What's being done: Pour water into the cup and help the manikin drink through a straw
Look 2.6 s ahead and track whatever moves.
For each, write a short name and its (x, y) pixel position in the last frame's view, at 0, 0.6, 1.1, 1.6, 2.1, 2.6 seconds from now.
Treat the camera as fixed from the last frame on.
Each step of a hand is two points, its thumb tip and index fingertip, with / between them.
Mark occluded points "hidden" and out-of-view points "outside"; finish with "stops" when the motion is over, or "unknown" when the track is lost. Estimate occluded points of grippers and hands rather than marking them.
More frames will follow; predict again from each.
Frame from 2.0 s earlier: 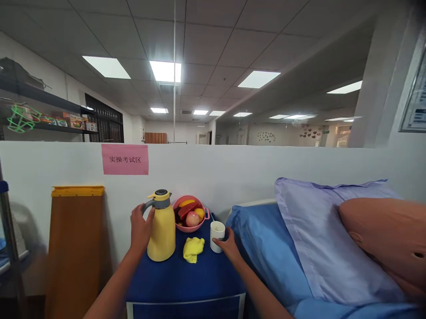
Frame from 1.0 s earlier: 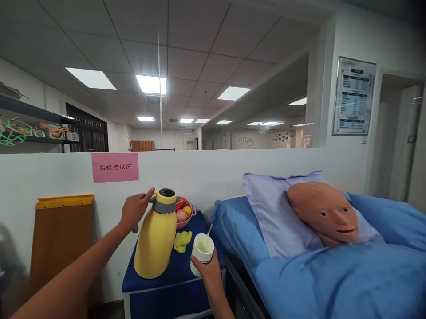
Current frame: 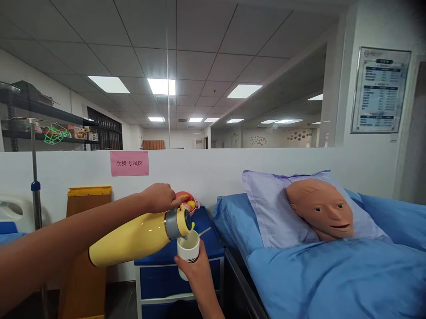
yellow thermos jug: (140, 237) (149, 246) (154, 242) (164, 237) (157, 243) (147, 245)
white cup with straw: (188, 253) (189, 271) (186, 278) (193, 277) (184, 282) (175, 285)
left hand: (186, 198)/(167, 207) (202, 219)/(179, 222) (203, 229)/(189, 223) (217, 228)/(199, 221) (213, 232)/(192, 227) (214, 238)/(193, 231)
right hand: (178, 256)/(189, 237) (178, 271)/(190, 252) (176, 276)/(186, 257) (181, 269)/(192, 255) (173, 270)/(185, 258) (164, 275)/(176, 256)

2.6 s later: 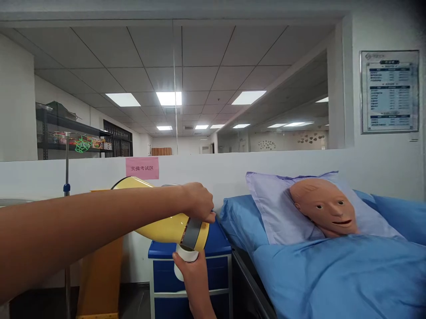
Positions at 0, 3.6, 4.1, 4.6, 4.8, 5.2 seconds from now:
yellow thermos jug: (164, 223) (168, 215) (168, 215) (168, 215) (168, 215) hidden
white cup with straw: (186, 261) hidden hidden (312, 250) (332, 248) (368, 258)
yellow cloth: (194, 228) (194, 228) (198, 228) (248, 252) (264, 242) (305, 233)
left hand: (216, 219)/(199, 215) (167, 209)/(165, 215) (199, 233)/(196, 227) (249, 255)/(250, 253) (268, 238)/(269, 241) (309, 232)/(306, 230)

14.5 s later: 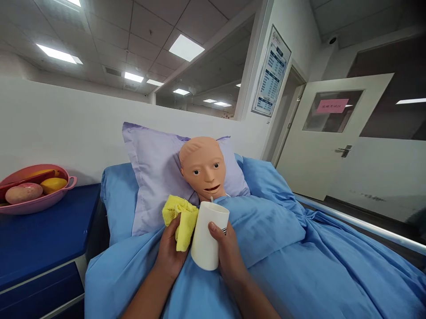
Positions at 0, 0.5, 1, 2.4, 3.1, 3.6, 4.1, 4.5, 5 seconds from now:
white cup with straw: (210, 235) (212, 235) (221, 230) (233, 222) (236, 223) (233, 223) (237, 222) stops
yellow cloth: (181, 219) (182, 220) (179, 226) (202, 199) (211, 195) (220, 211) (212, 197) (227, 209) (214, 198)
right hand: (208, 220)/(206, 211) (212, 221)/(209, 212) (225, 216)/(219, 210) (236, 208)/(235, 200) (240, 210)/(242, 201) (236, 210)/(237, 200) (243, 210)/(241, 203) (248, 211)/(242, 205) (244, 212)/(242, 204)

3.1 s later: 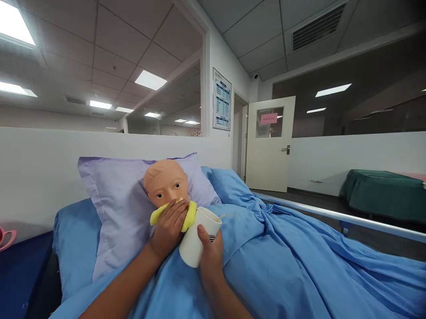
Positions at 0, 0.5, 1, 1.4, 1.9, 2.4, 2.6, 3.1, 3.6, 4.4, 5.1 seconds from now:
white cup with straw: (199, 237) (196, 238) (200, 235) (202, 238) (200, 239) (194, 245) (189, 249) (172, 260) (169, 262) (174, 262) (175, 257)
yellow cloth: (174, 214) (182, 229) (175, 217) (187, 225) (177, 217) (174, 231) (158, 225) (155, 232) (158, 234) stops
left hand: (183, 216)/(192, 206) (179, 226)/(185, 218) (185, 224)/(192, 213) (189, 226)/(196, 218) (186, 224)/(192, 213) (174, 233)/(177, 221) (162, 225)/(161, 221) (154, 219)/(160, 230) (158, 220)/(165, 228) (160, 219)/(168, 226) (159, 220)/(166, 225)
right hand: (199, 223)/(204, 213) (195, 224)/(200, 214) (201, 222)/(205, 215) (205, 222)/(205, 217) (202, 224)/(205, 216) (189, 234)/(195, 222) (185, 241)/(189, 229) (172, 253)/(169, 243) (169, 250)/(166, 247) (176, 245)/(169, 246) (174, 243)/(170, 239)

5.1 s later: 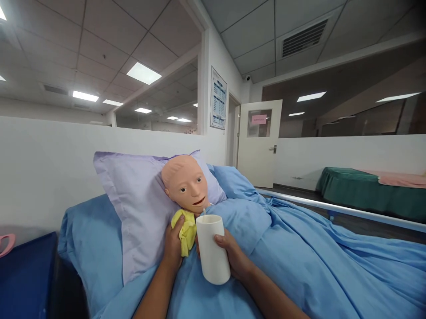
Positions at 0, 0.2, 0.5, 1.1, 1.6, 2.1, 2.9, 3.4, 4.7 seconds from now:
white cup with straw: (213, 249) (215, 242) (222, 234) (219, 239) stops
right hand: (213, 236)/(201, 233) (213, 227)/(200, 225) (221, 218)/(207, 220) (220, 224)/(207, 227) stops

